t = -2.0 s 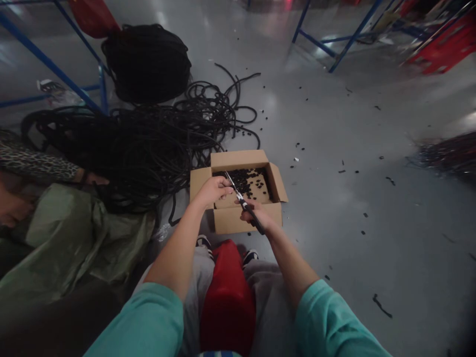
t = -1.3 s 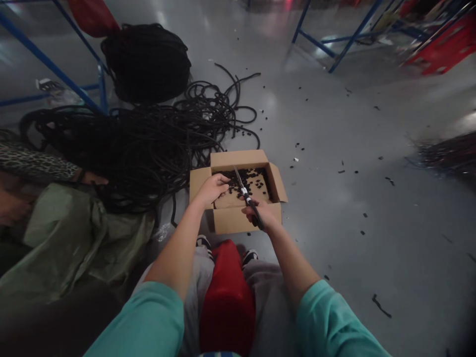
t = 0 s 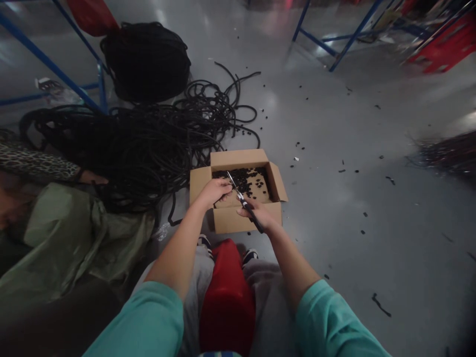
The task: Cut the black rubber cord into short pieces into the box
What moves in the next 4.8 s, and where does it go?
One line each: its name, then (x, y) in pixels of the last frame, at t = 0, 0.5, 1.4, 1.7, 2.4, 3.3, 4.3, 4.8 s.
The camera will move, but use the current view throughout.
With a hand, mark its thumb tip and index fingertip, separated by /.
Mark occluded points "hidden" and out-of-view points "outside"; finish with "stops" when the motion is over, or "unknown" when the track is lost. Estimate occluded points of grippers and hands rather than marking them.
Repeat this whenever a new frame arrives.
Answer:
left hand: (233, 188)/(233, 190) (231, 187)/(229, 192) (232, 192)/(231, 195) (229, 186)/(225, 194) (233, 183)/(229, 189) (228, 183)/(225, 178) (227, 185)/(227, 182) (228, 187)/(229, 186)
right hand: (237, 212)/(235, 200) (241, 215)/(236, 204) (239, 215)/(237, 206) (239, 214)/(237, 206) (239, 213)/(236, 203) (238, 212)/(239, 202) (235, 222)/(235, 206) (234, 221)/(235, 206)

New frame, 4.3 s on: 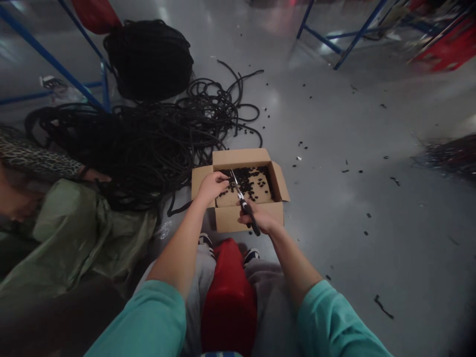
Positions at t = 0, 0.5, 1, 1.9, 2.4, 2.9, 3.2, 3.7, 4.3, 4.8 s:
long black rubber cord: (221, 181) (222, 183) (224, 184) (223, 183) (225, 185) (225, 185) (225, 186) (226, 190) (228, 185) (227, 194)
left hand: (229, 184)/(229, 181) (230, 186)/(231, 185) (232, 189)/(232, 189) (231, 185)/(230, 185) (234, 190)/(233, 188) (232, 187)/(232, 191) (231, 185)/(230, 191) (237, 181)/(232, 189) (239, 187)/(235, 188) (238, 184)/(236, 191)
right hand: (237, 221)/(238, 205) (236, 221)/(237, 206) (237, 217)/(239, 206) (240, 214)/(238, 205) (241, 214)/(240, 203) (241, 213)/(239, 204) (242, 213)/(240, 204) (241, 215)/(238, 202) (242, 211)/(240, 200) (244, 211)/(241, 201)

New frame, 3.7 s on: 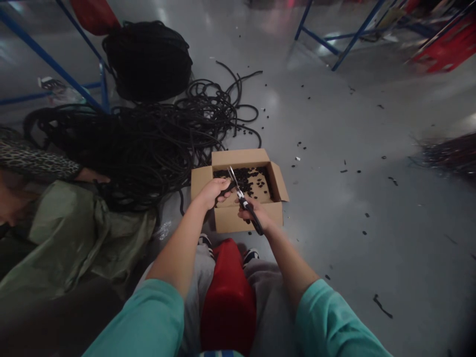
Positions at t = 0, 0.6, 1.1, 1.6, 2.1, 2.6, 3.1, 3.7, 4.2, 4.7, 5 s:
left hand: (236, 182)/(231, 189) (238, 188)/(234, 189) (237, 184)/(235, 191) (234, 186)/(235, 190) (232, 182)/(233, 178) (231, 185)/(231, 188) (233, 191)/(234, 192) (232, 188)/(231, 187) (235, 191)/(234, 194) (233, 184)/(230, 192) (232, 182)/(230, 189)

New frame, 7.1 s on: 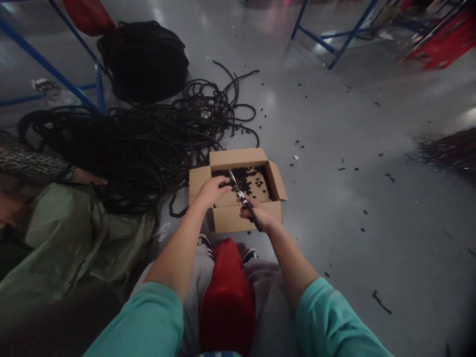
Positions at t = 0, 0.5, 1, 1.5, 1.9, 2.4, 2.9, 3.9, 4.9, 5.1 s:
long black rubber cord: (222, 185) (224, 187) (222, 185) (222, 184) (223, 186) (223, 187) (225, 190) (218, 195) (222, 185) (221, 185)

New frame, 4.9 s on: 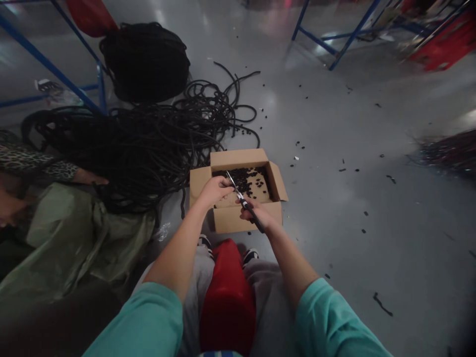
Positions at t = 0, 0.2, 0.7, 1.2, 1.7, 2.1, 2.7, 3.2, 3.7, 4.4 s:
long black rubber cord: (222, 185) (222, 185) (222, 184) (224, 187) (223, 186) (223, 189) (225, 195) (225, 195) (224, 194) (223, 192)
left hand: (234, 189)/(230, 188) (233, 189)/(229, 187) (232, 190)/(228, 185) (231, 191)/(233, 190) (229, 187)/(230, 191) (229, 185)/(228, 192) (236, 185)/(233, 193) (236, 184)/(234, 193) (236, 182)/(234, 190) (233, 179)/(230, 187)

